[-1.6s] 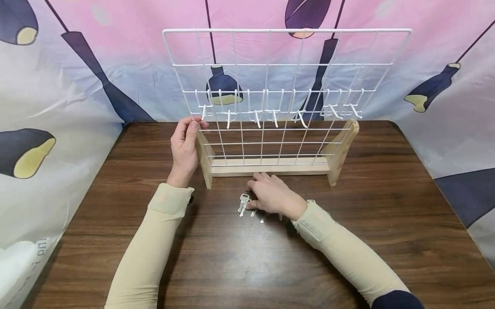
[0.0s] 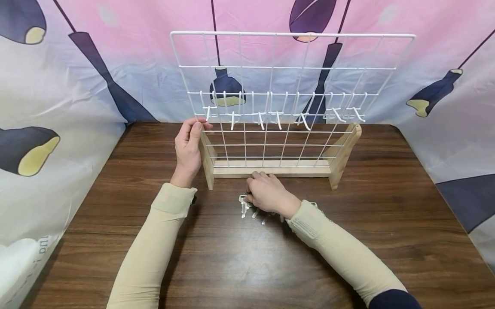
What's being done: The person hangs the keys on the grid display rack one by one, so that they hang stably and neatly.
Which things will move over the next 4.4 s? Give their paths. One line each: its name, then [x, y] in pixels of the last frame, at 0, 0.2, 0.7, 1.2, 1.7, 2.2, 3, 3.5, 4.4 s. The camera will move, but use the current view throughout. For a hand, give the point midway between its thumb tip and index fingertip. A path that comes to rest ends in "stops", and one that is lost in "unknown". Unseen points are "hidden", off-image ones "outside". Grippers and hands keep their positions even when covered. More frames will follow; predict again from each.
silver key with ring: [243, 203] [242, 202] [242, 202] [241, 203] [238, 204] [234, 201] [218, 175] [217, 157] [212, 135]
right hand: [241, 197] [240, 198] [239, 198] [238, 199] [233, 199] [228, 197] [211, 170] [212, 151] [205, 132]

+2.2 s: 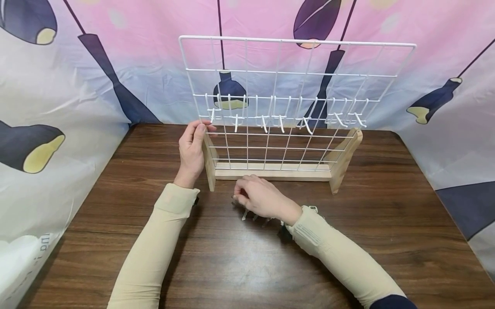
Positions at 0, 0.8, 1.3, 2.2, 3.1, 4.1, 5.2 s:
silver key with ring: [235, 203] [221, 176] [220, 159] [216, 137] [214, 131] stops
right hand: [229, 198] [214, 171] [216, 153] [210, 133] [209, 126] [212, 128] [225, 164]

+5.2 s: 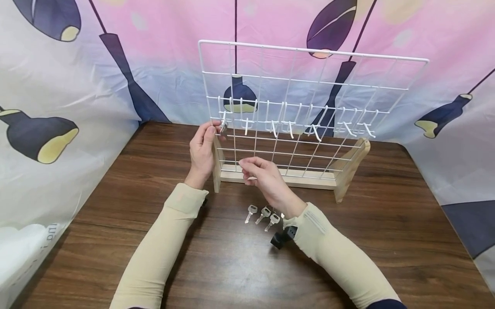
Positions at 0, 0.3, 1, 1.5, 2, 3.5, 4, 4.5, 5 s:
silver key with ring: [251, 214] [251, 214] [249, 214] [249, 214] [249, 215] [240, 187] [233, 167] [233, 152] [238, 146]
right hand: [233, 165] [237, 193] [247, 214] [248, 212] [247, 208] [231, 182] [227, 161] [230, 148] [236, 142]

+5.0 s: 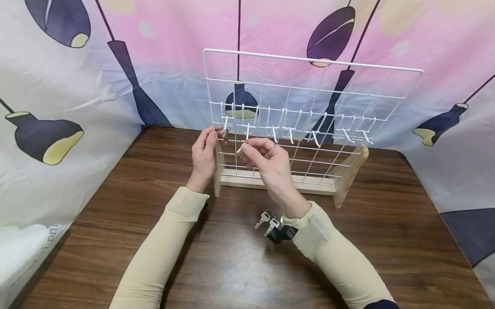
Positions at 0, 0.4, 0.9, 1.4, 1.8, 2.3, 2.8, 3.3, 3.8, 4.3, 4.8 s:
silver key with ring: [239, 150] [242, 151] [244, 148] [246, 146] [246, 140] stops
right hand: [238, 146] [241, 146] [242, 144] [242, 144] [242, 152] [250, 155] [252, 168] [255, 186] [262, 209] [262, 214] [262, 215]

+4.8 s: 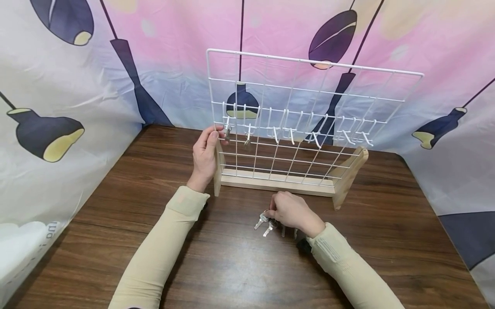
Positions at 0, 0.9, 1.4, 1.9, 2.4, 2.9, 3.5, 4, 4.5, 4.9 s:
silver key with ring: [261, 220] [263, 222] [261, 217] [261, 209] [262, 192] [261, 186] [267, 178] [276, 158] [276, 154] [276, 154]
right hand: [262, 215] [261, 213] [259, 207] [258, 202] [257, 187] [257, 182] [265, 172] [272, 156] [273, 149] [273, 147]

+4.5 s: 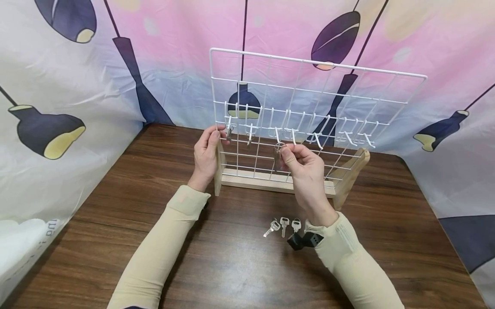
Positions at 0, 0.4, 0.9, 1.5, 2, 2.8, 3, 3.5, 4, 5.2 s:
silver key with ring: [278, 154] [278, 154] [275, 154] [274, 143] stops
right hand: [275, 150] [275, 147] [274, 148] [273, 172] [269, 219] [273, 224] [272, 224] [272, 222] [272, 221] [267, 219]

